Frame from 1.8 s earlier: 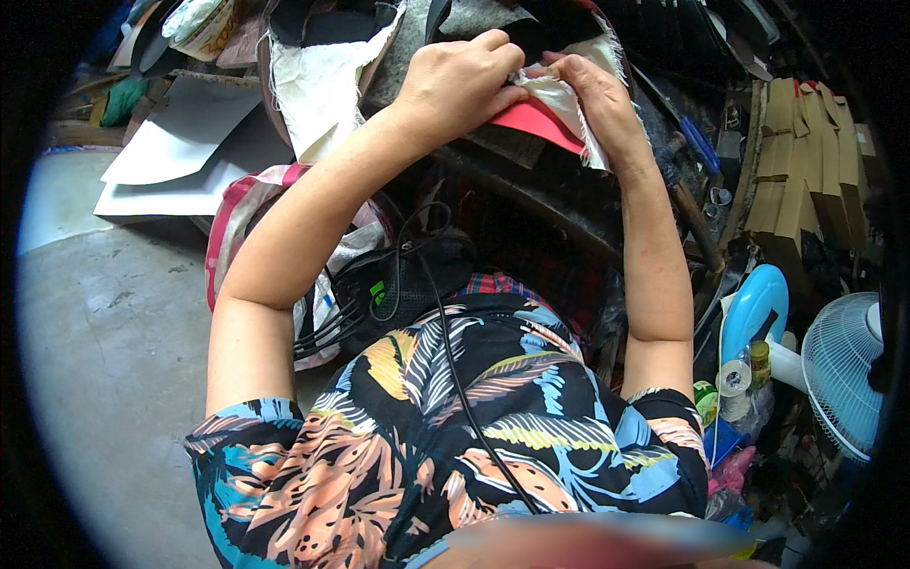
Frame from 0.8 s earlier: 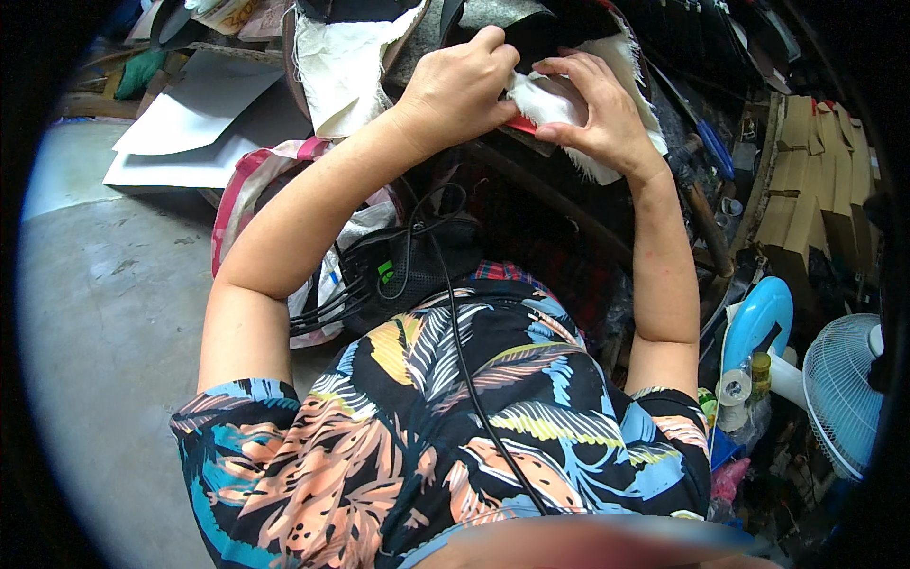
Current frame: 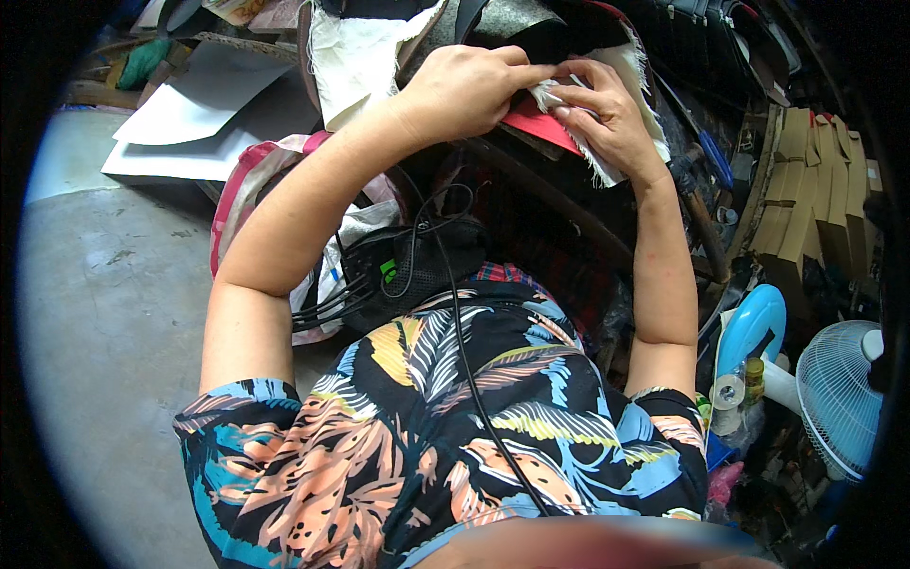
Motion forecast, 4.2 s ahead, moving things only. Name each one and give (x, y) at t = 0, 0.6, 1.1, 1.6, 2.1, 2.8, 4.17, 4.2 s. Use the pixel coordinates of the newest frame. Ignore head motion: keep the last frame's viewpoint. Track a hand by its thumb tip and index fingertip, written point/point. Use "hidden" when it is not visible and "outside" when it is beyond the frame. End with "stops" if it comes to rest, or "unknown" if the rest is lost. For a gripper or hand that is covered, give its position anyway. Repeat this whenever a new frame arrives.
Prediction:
left hand: (509, 93)/(537, 72) (501, 109)/(498, 99) (497, 102)/(506, 68) (512, 104)/(509, 87) (512, 91)/(512, 72) (510, 79)/(518, 64) (488, 110)/(501, 97) (489, 106)/(498, 95)
right hand: (558, 109)/(547, 90) (557, 111)/(545, 96) (545, 101)/(545, 90) (558, 108)/(552, 103) (534, 126)/(542, 114) (547, 123)/(527, 105) stops

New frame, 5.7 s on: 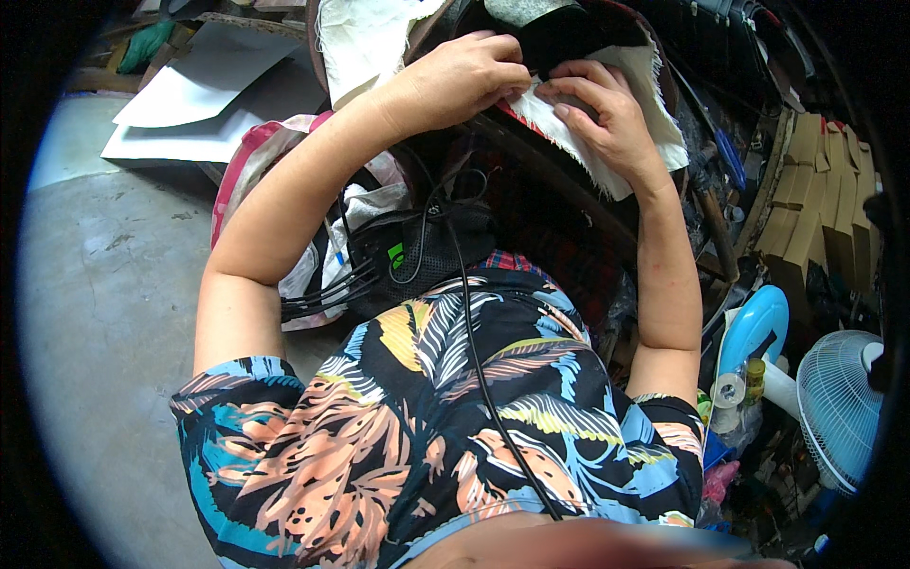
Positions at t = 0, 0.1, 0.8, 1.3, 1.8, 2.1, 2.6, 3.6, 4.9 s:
red and black shoe upper with white lining: (566, 57) (565, 58) (569, 58) (576, 56) (579, 55) (577, 56) (577, 61) (598, 63) (593, 53)
left hand: (510, 89)/(519, 81) (508, 91)/(518, 82) (492, 94)/(513, 80) (520, 64)/(514, 56) (528, 58)/(524, 51) (521, 56)/(524, 55) (521, 99)/(529, 80) (558, 113)/(548, 95) outside
right hand: (560, 111)/(550, 90) (560, 110)/(550, 89) (561, 111)/(550, 88) (563, 111)/(542, 87) (560, 111)/(545, 82) (543, 117)/(526, 86) (561, 132)/(544, 113) (629, 43)/(636, 37) outside

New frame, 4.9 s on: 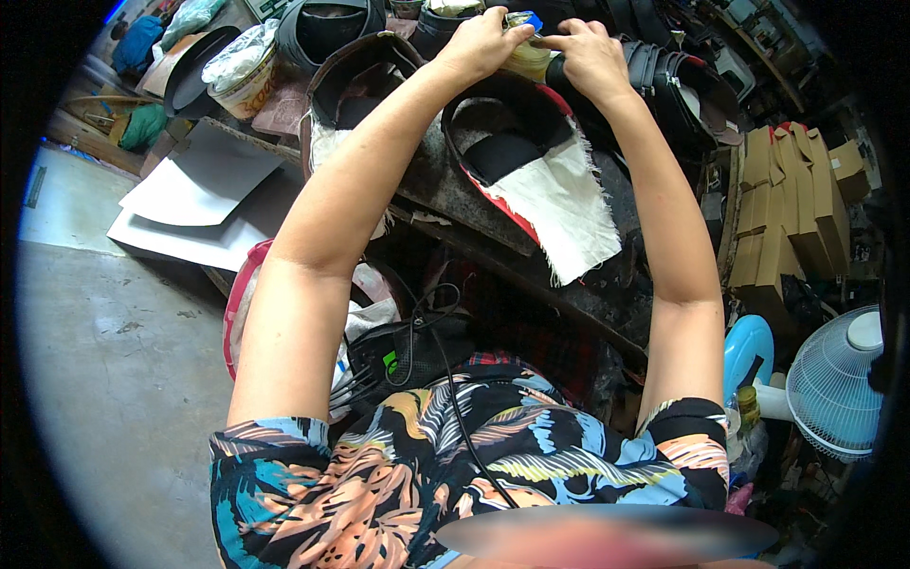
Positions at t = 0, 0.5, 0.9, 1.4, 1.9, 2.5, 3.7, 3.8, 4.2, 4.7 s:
red and black shoe upper with white lining: (529, 171) (529, 171) (529, 171) (521, 170) (513, 179) (510, 176) (506, 183) (508, 179) (502, 192) (502, 192)
left hand: (525, 28)/(509, 23) (532, 27)/(510, 20) (506, 140)/(511, 123) (474, 195)/(466, 184) (447, 188)/(448, 181) (439, 180)/(451, 164) (450, 192)/(461, 185) (458, 167)/(470, 160) (506, 60)/(507, 45) (524, 38)/(508, 12)
right hand: (572, 51)/(546, 38) (562, 42)/(542, 36) (611, 80)/(581, 64) (530, 204)/(511, 178) (461, 248)/(468, 219) (448, 252)/(460, 220) (550, 174)/(567, 118) (546, 169)/(562, 117) (587, 74)/(569, 56) (574, 50)/(547, 41)

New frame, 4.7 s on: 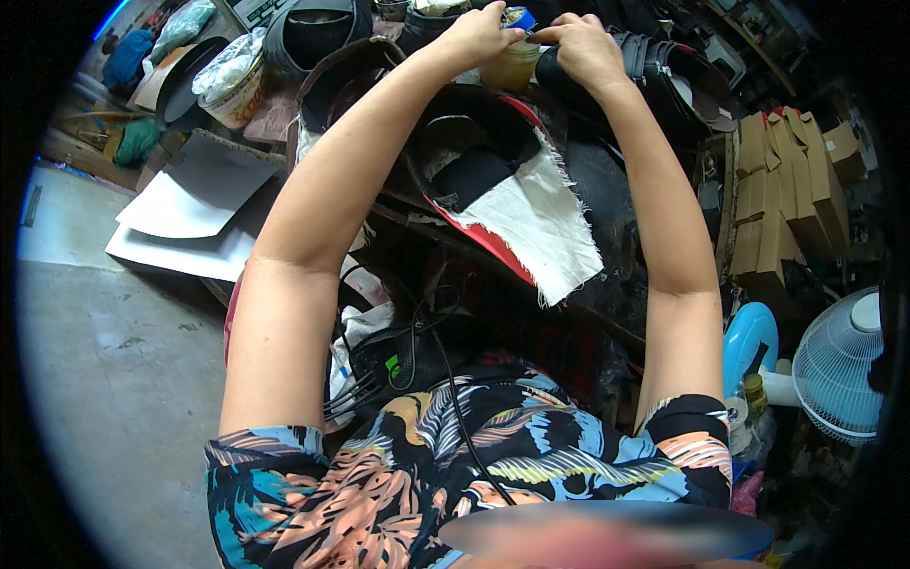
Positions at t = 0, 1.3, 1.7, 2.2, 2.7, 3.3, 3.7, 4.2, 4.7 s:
red and black shoe upper with white lining: (500, 185) (508, 180) (509, 176) (507, 175) (510, 173) (510, 174) (507, 169) (507, 162) (507, 153)
brown and black shoe upper with white lining: (330, 114) (330, 114) (330, 114) (330, 114) (330, 114) (330, 114) (330, 114) (358, 143) (351, 149)
left hand: (516, 30)/(498, 6) (526, 131)/(530, 124) (527, 122)/(536, 117) (518, 123)/(528, 111) (519, 115)/(523, 104) (516, 118)/(525, 107) (518, 147)/(526, 131) (322, 101)/(309, 105) (288, 107)/(285, 102)
right hand: (565, 41)/(539, 33) (561, 163)/(572, 118) (526, 178)/(535, 152) (526, 171)/(533, 144) (528, 168)/(529, 140) (554, 172)/(554, 149) (570, 179)/(589, 121) (596, 155)/(604, 88) (587, 156)/(596, 100)

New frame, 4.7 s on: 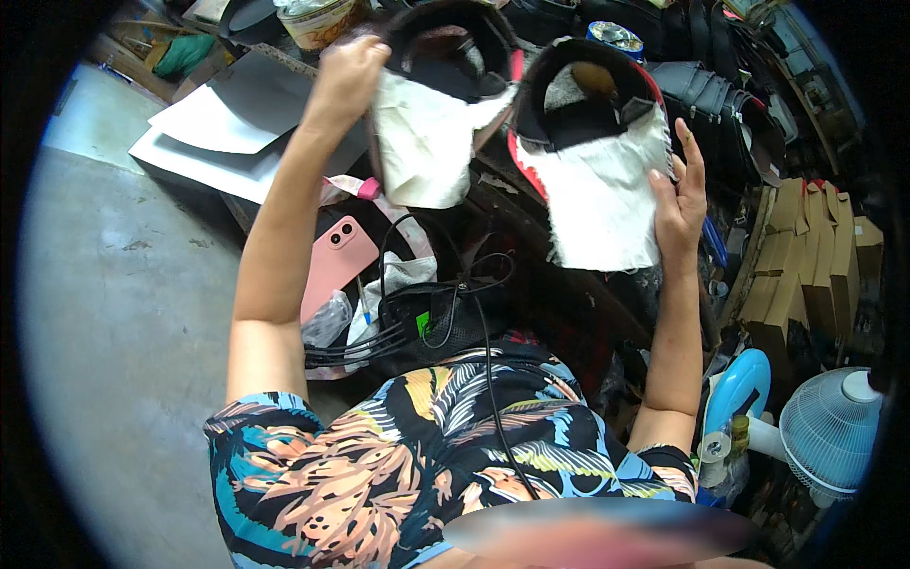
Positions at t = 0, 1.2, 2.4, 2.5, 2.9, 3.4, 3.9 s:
red and black shoe upper with white lining: (591, 145) (482, 107) stops
brown and black shoe upper with white lining: (441, 97) (618, 166) stops
left hand: (383, 40)/(375, 36) (575, 109)/(581, 66) (559, 174)/(595, 163) (563, 171)/(591, 163) (591, 183)/(596, 154) (578, 192)/(594, 171) (564, 223)/(588, 184)
right hand: (656, 171)/(678, 124) (662, 188)/(701, 129) (597, 226)/(604, 200) (593, 229)/(594, 208) (599, 232)/(591, 210) (638, 217)/(638, 197) (635, 218)/(635, 197)

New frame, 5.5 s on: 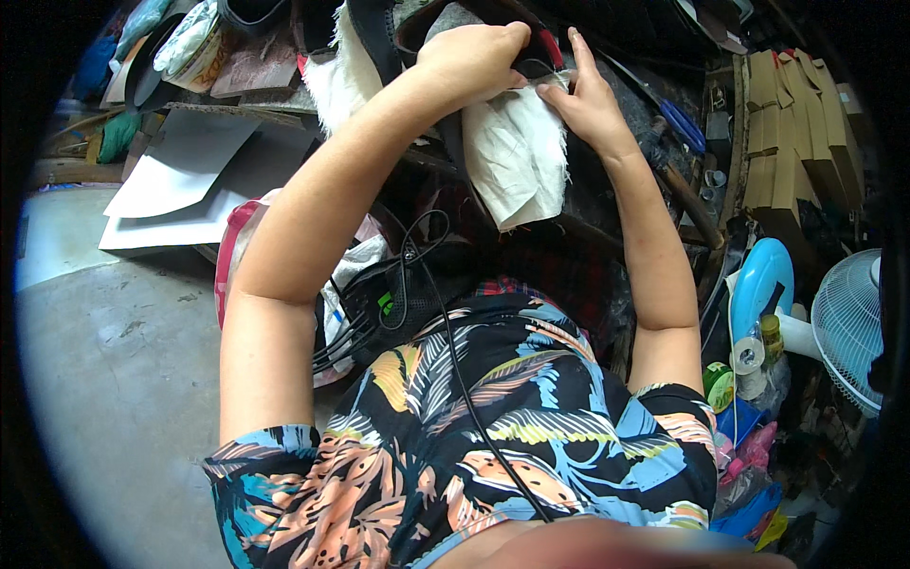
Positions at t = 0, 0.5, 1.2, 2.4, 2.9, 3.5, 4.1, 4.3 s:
left hand: (519, 82)/(518, 38) (530, 76)/(531, 34) (504, 63)/(511, 42) (515, 68)/(521, 64) (510, 57)/(506, 57) (513, 63)/(508, 60) (518, 67)/(524, 62) (516, 78)/(521, 69)
right hand: (541, 84)/(574, 23) (553, 80)/(580, 33) (559, 55)/(560, 11) (541, 73)/(547, 52) (540, 95)/(532, 75) (541, 101)/(535, 80) (553, 92)/(564, 60) (547, 86)/(556, 39)

